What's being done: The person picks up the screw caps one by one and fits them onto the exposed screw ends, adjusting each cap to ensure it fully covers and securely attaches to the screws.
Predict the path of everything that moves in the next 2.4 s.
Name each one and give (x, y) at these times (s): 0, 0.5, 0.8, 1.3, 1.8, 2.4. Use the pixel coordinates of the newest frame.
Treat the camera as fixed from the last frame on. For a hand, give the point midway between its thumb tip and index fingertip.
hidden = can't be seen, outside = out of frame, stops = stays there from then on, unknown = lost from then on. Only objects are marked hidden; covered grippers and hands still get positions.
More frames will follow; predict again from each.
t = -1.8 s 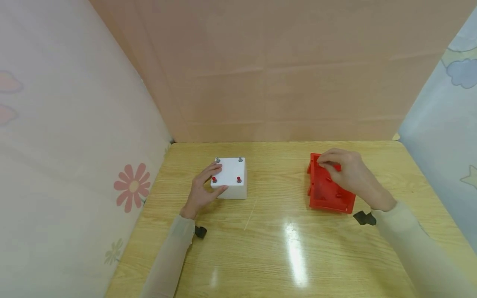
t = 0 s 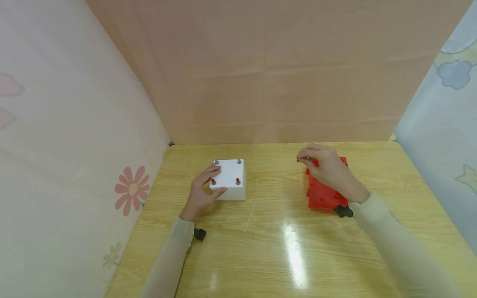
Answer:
small red screw cap: (298, 161) (293, 158) (290, 157) (287, 155) (283, 153) (277, 152)
right hand: (304, 163) (298, 161) (296, 159) (292, 157) (288, 155) (282, 153)

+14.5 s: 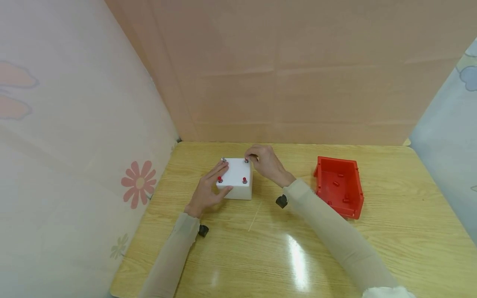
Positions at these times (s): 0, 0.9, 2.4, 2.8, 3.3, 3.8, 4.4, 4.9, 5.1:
right hand: (249, 158) (249, 159) (248, 160) (248, 161) (250, 162) (256, 162) (264, 166) (277, 167) (281, 167)

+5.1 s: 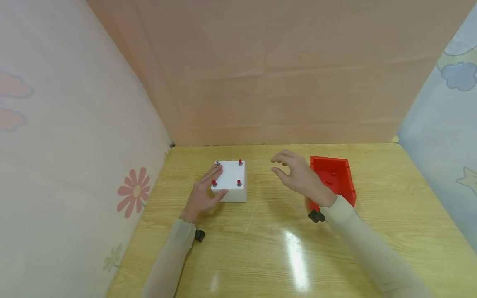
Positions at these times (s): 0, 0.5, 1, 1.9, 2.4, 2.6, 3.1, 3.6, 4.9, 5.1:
right hand: (275, 168) (282, 169) (295, 170) (307, 174) (311, 178) (313, 179) (318, 182) (321, 183) (322, 193) (321, 195)

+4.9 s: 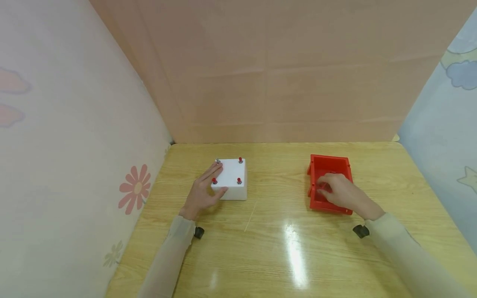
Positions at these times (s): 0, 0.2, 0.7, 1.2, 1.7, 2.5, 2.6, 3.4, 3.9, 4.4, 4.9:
small red screw cap: (322, 198) (322, 198) (321, 198) (321, 197) (322, 197) (323, 194) (323, 193) (320, 187) (318, 182) (316, 176) (314, 173)
right hand: (323, 192) (321, 195) (324, 202) (326, 203) (328, 201) (330, 197) (330, 197) (327, 191) (325, 185) (323, 180) (321, 177)

